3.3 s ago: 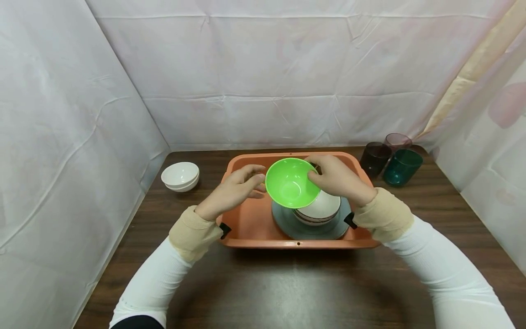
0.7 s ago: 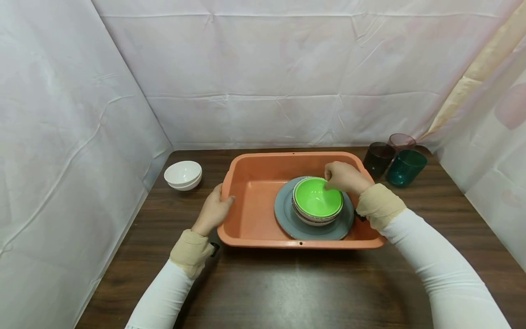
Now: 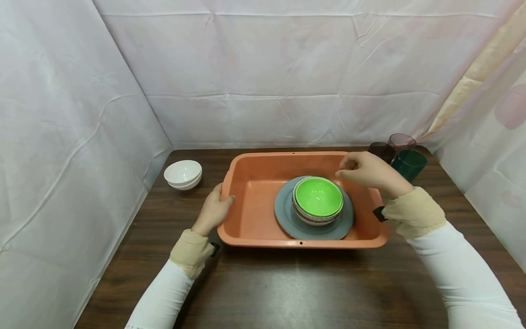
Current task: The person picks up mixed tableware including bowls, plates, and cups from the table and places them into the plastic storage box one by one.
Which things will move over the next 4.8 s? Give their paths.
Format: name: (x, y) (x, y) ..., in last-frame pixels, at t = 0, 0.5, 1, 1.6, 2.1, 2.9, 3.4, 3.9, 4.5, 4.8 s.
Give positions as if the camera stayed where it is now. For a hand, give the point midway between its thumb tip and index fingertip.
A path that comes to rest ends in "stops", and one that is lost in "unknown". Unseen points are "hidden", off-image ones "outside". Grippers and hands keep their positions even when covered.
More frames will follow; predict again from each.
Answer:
white bowl: (182, 173) (182, 173) (182, 173) (182, 173) (182, 173) (184, 172) (184, 171) (184, 171) (184, 166) (191, 162)
left hand: (227, 189) (228, 189) (227, 189) (220, 181) (179, 157) (166, 178) (166, 183) (163, 181) (163, 174) (171, 168)
right hand: (338, 174) (366, 178) (365, 184) stops

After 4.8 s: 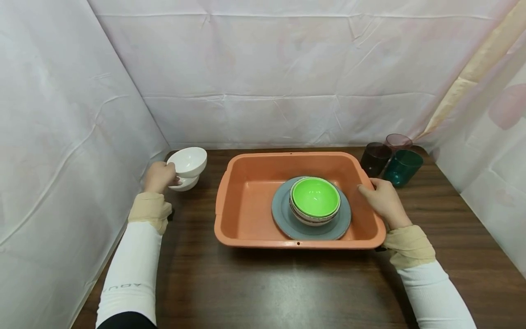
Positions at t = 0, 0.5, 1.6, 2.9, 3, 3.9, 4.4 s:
white bowl: (187, 163) (205, 159) (252, 177) (283, 197) (284, 198) (302, 181) (313, 184)
left hand: (168, 169) (186, 167) (229, 179) (262, 193) (263, 192) (239, 174) (221, 177)
right hand: (360, 184) (360, 184) (368, 167) (293, 183) (293, 185) (314, 169) (323, 170)

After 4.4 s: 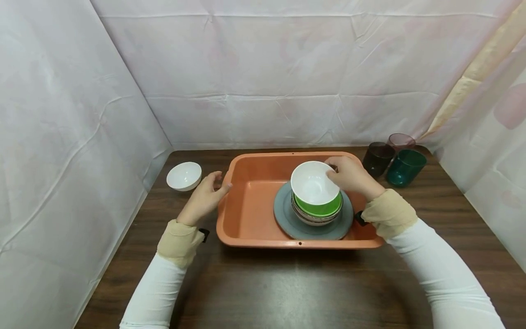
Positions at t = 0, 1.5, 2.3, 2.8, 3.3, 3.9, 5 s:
white bowl: (315, 184) (317, 195) stops
left hand: (223, 177) (227, 189) (227, 189) (227, 189) (227, 190) (227, 190) (175, 173)
right hand: (325, 170) (327, 183) (333, 163) (366, 166) (365, 181) stops

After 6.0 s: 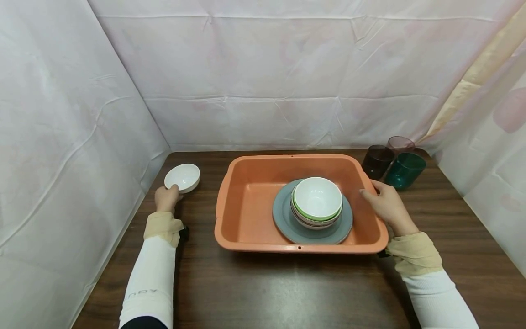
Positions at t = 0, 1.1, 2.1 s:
white bowl: (182, 178) (194, 170) (224, 168)
left hand: (168, 191) (178, 179) (206, 172)
right hand: (363, 184) (363, 185) (372, 175)

